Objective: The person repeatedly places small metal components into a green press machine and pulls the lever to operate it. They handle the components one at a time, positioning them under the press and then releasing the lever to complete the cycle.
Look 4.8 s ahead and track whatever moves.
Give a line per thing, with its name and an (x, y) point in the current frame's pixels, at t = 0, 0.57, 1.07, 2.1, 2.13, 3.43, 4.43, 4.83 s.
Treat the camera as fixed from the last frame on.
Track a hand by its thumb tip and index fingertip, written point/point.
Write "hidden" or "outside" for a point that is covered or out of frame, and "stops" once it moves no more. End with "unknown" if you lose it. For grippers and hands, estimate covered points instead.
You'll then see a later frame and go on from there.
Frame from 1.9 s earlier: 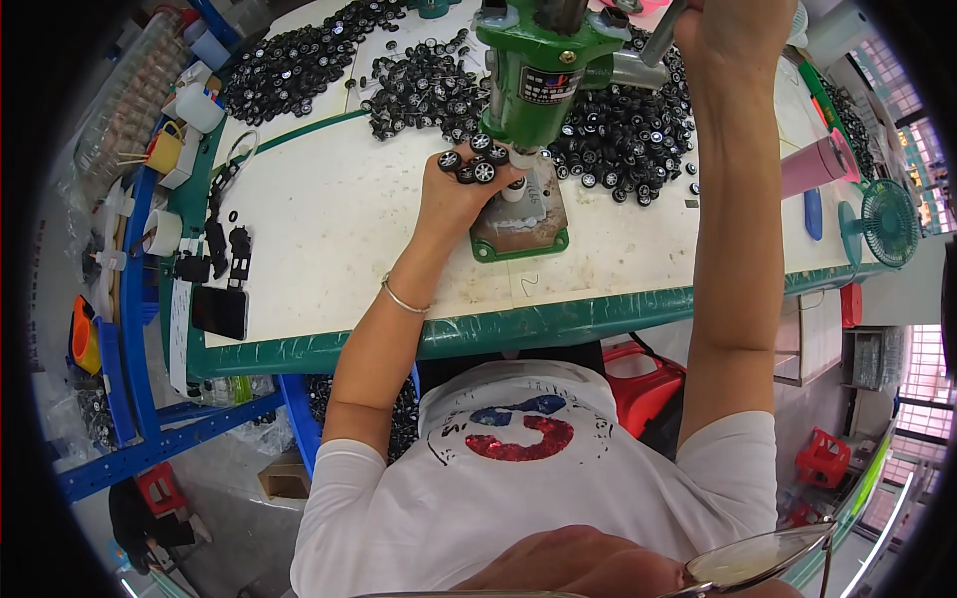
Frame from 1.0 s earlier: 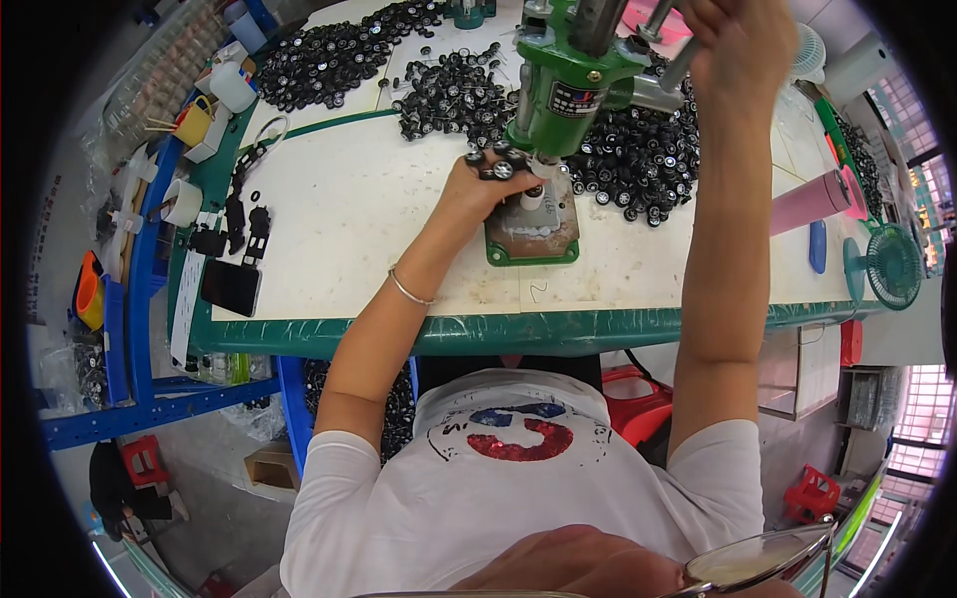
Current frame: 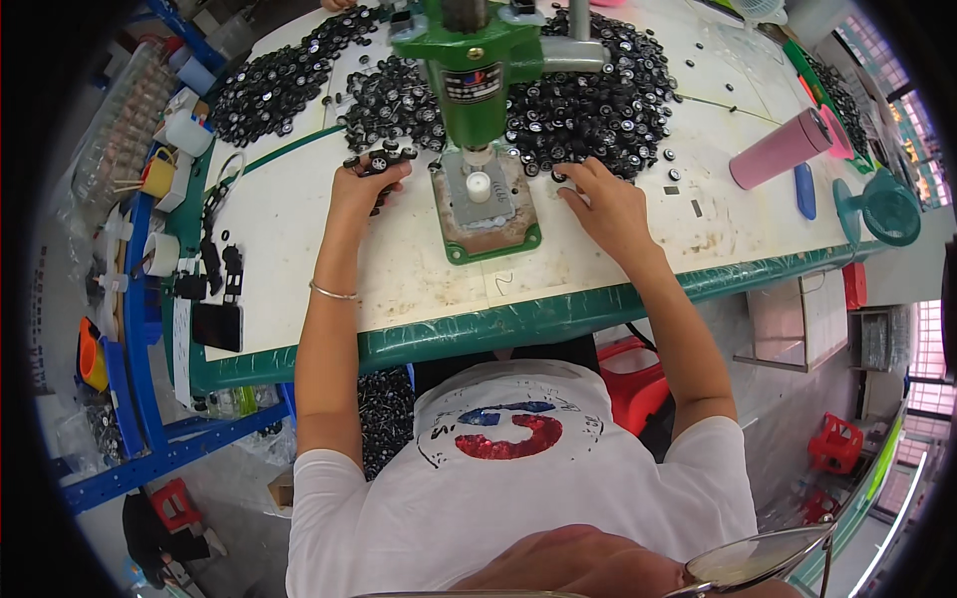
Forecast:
metal press lever with red knob: (579, 15) (579, 15) (579, 15) (579, 15) (579, 15) (722, 7) (579, 15) (579, 15)
bunch of black toy wheels on axles: (378, 164) (407, 165) (420, 167) (446, 164) (444, 166) (438, 172) (395, 175) (314, 336)
small black toy wheel: (561, 175) (487, 174) (477, 182) (482, 186) (482, 186) (482, 186) hidden hidden
left hand: (408, 168)/(401, 168) (437, 163)/(441, 154) (460, 173)/(453, 159) (489, 171)/(479, 153) (489, 172)/(479, 154) (482, 179)/(475, 160) (402, 152)/(411, 148) (335, 362)/(342, 348)
right hand: (570, 189)/(568, 176) (498, 170)/(495, 161) (484, 176)/(487, 167) (601, 28)/(585, 24) outside outside/(701, 9) (691, 175)/(692, 164) (648, 195)/(648, 180)

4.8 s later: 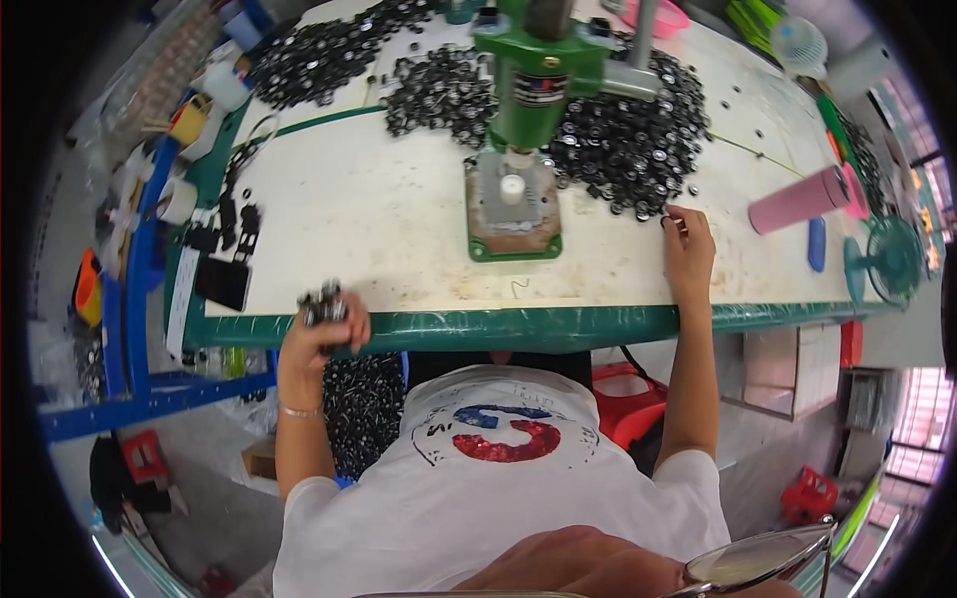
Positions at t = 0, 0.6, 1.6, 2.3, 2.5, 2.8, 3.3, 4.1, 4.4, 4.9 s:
bunch of black toy wheels on axles: hidden hidden hidden hidden hidden (462, 162) (439, 164) (443, 169) (451, 162) (480, 157)
small black toy wheel: hidden hidden (559, 266) (557, 263) (570, 236) (569, 236) (559, 190) (510, 184) stops
left hand: (340, 336)/(349, 323) (385, 400)/(390, 388) (527, 284)/(554, 270) (446, 237)/(456, 227) (439, 194)/(445, 186) (462, 171)/(468, 159) (441, 167)/(436, 174) (442, 178)/(445, 166) (450, 176)/(453, 164) (478, 171)/(479, 159)
right hand: (667, 223)/(669, 209) (604, 200)/(599, 182) (594, 276)/(584, 269) (578, 285)/(561, 281) (603, 243)/(588, 236) (581, 250)/(568, 242) (566, 200)/(561, 184) (523, 199)/(511, 191) (521, 190)/(519, 173) (582, 262)/(587, 251)

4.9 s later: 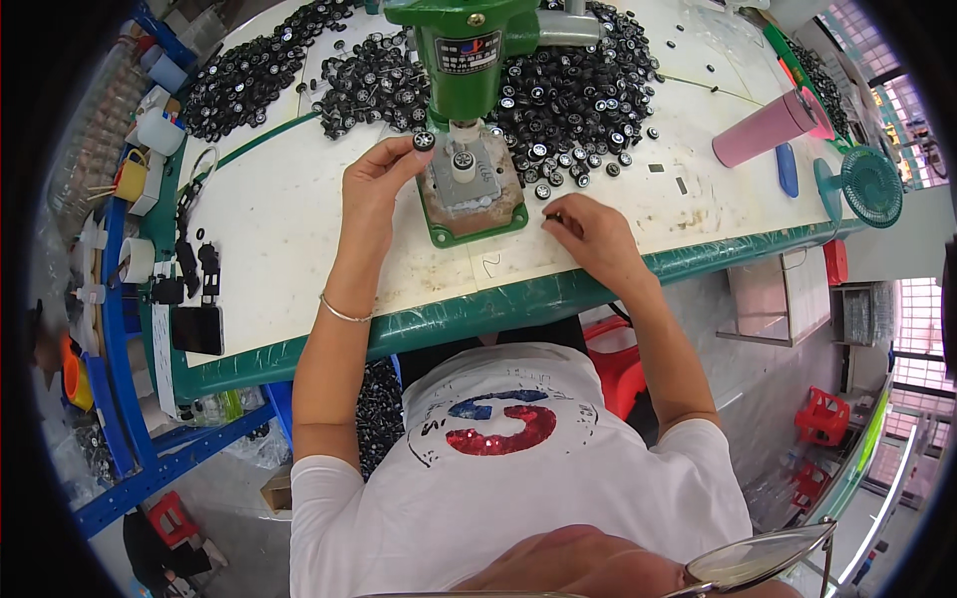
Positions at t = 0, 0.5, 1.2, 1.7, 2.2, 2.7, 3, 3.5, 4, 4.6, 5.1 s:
metal press lever with red knob: (576, 7) (576, 7) outside outside outside outside outside stops
bunch of black toy wheels on axles: (423, 141) (456, 141) (458, 142) (458, 144) (470, 151) (360, 137) (388, 126) (381, 133) (348, 139) (368, 147) (385, 146)
small black toy wheel: hidden hidden hidden hidden hidden hidden hidden (540, 194) (553, 187) (490, 141) (461, 159)
left hand: (424, 156)/(423, 142) (453, 159)/(453, 146) (471, 151)/(469, 141) (467, 152)/(465, 144) (478, 156)/(475, 131) (385, 137)/(389, 129) (413, 126)/(395, 118) (406, 134)/(390, 126) (376, 133)/(366, 121) (389, 145)/(385, 138) (392, 152)/(396, 141)
right hand: (551, 227)/(553, 214) (554, 147)/(552, 130) unknown

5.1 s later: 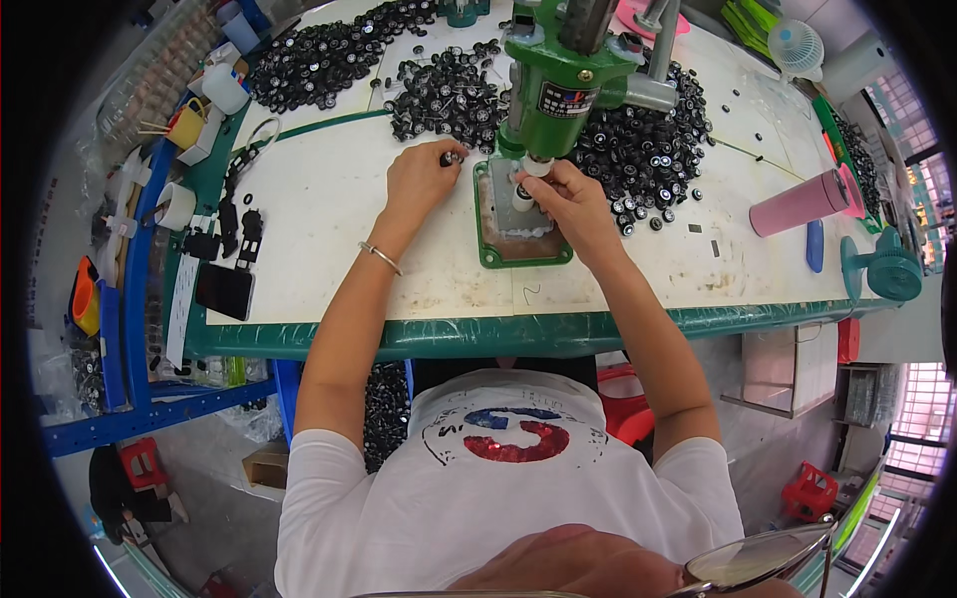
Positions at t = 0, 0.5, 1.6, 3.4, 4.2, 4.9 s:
metal press lever with red knob: (664, 37) (664, 37) (664, 37) hidden (659, 35) (632, 53)
bunch of black toy wheels on axles: (449, 158) (441, 164) (456, 156) (493, 181) (434, 146) (413, 139)
left hand: (454, 165)/(459, 156) (455, 166)/(452, 161) (478, 173)/(479, 147) (530, 185)/(528, 173) (464, 146)/(467, 138) (438, 143)/(437, 138)
right hand: (528, 181)/(525, 181) (585, 184)/(571, 178) (635, 190)/(622, 183) unknown

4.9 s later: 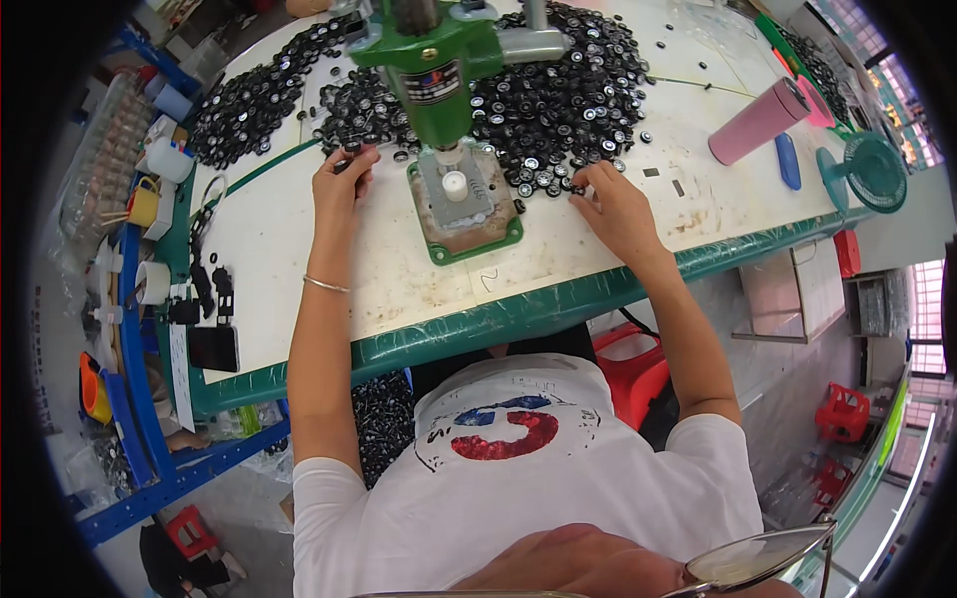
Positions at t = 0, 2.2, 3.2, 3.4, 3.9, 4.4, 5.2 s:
metal press lever with red knob: (535, 13) (510, 10) outside stops
bunch of black toy wheels on axles: (347, 160) (423, 176) (366, 156) (394, 150) (362, 164) (392, 165) (426, 164)
small black toy wheel: (577, 190) (457, 185) hidden hidden hidden hidden hidden
small black toy wheel: hidden hidden hidden hidden (586, 183) (459, 180) (459, 184)
left hand: (372, 157)/(371, 153) (460, 175)/(452, 165) (397, 153)/(393, 151) (411, 158)/(397, 145) (370, 153)/(379, 138) (416, 166)/(416, 161) (460, 171)/(457, 151)

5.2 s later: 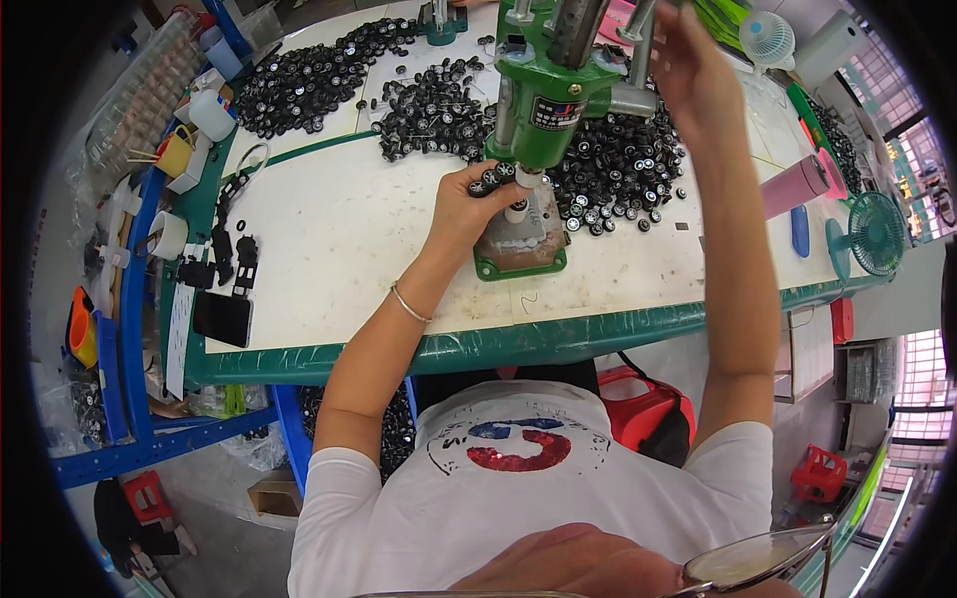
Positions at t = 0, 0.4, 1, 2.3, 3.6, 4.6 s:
metal press lever with red knob: (643, 42) (648, 56) (665, 73) (648, 43) stops
bunch of black toy wheels on axles: (492, 179) (494, 184) (491, 185) (460, 147) (435, 153) (481, 186)
small black toy wheel: hidden hidden hidden hidden (574, 195) (522, 201)
left hand: (524, 194)/(523, 174) (528, 196)/(524, 178) (522, 198)/(521, 170) (474, 155)/(472, 143) (461, 155)/(452, 148) (508, 197)/(505, 188)
right hand: (677, 3)/(654, 8) outside outside (697, 65)/(675, 68) (578, 205)/(575, 194) (556, 190)/(550, 173)

